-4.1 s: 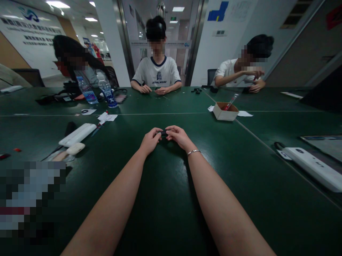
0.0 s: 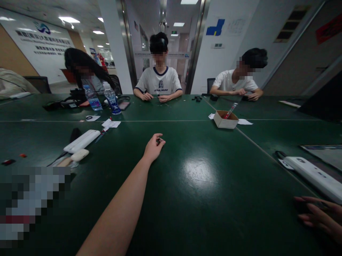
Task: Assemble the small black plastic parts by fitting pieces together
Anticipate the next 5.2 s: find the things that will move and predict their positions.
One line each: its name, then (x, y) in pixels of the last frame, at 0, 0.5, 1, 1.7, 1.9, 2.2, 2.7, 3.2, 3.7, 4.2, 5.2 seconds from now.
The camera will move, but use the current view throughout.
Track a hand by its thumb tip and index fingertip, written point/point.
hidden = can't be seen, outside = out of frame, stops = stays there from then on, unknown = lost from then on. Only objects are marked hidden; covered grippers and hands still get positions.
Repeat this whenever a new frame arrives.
small black plastic part: (159, 141) (159, 141) (160, 141) (165, 139) stops
left hand: (164, 142)/(162, 135) (163, 142)/(164, 139) (163, 139)/(163, 137) (166, 137)/(165, 135) (164, 137)/(163, 135) (165, 137)/(162, 136) (163, 137)/(162, 138) (162, 138)/(162, 138) (162, 137)/(161, 141) (162, 136)/(160, 143) (162, 136)/(160, 140)

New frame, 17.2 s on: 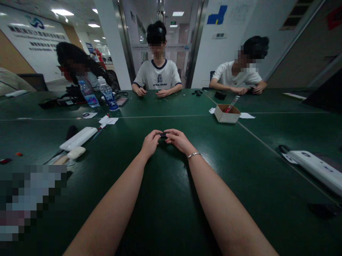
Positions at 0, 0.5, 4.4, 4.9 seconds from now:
small black plastic part: (320, 210) (320, 210) (165, 133) (164, 133)

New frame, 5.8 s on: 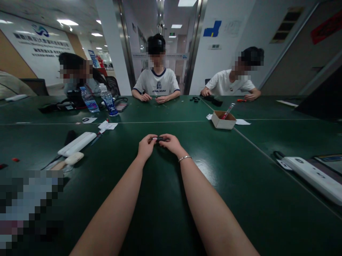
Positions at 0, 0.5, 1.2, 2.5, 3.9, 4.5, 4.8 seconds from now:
left hand: (156, 139)/(158, 137) (155, 136)/(155, 138) (155, 134)/(154, 140) (155, 135)/(152, 143) (152, 135)/(155, 138) (154, 136)/(155, 144) (153, 135)/(155, 145)

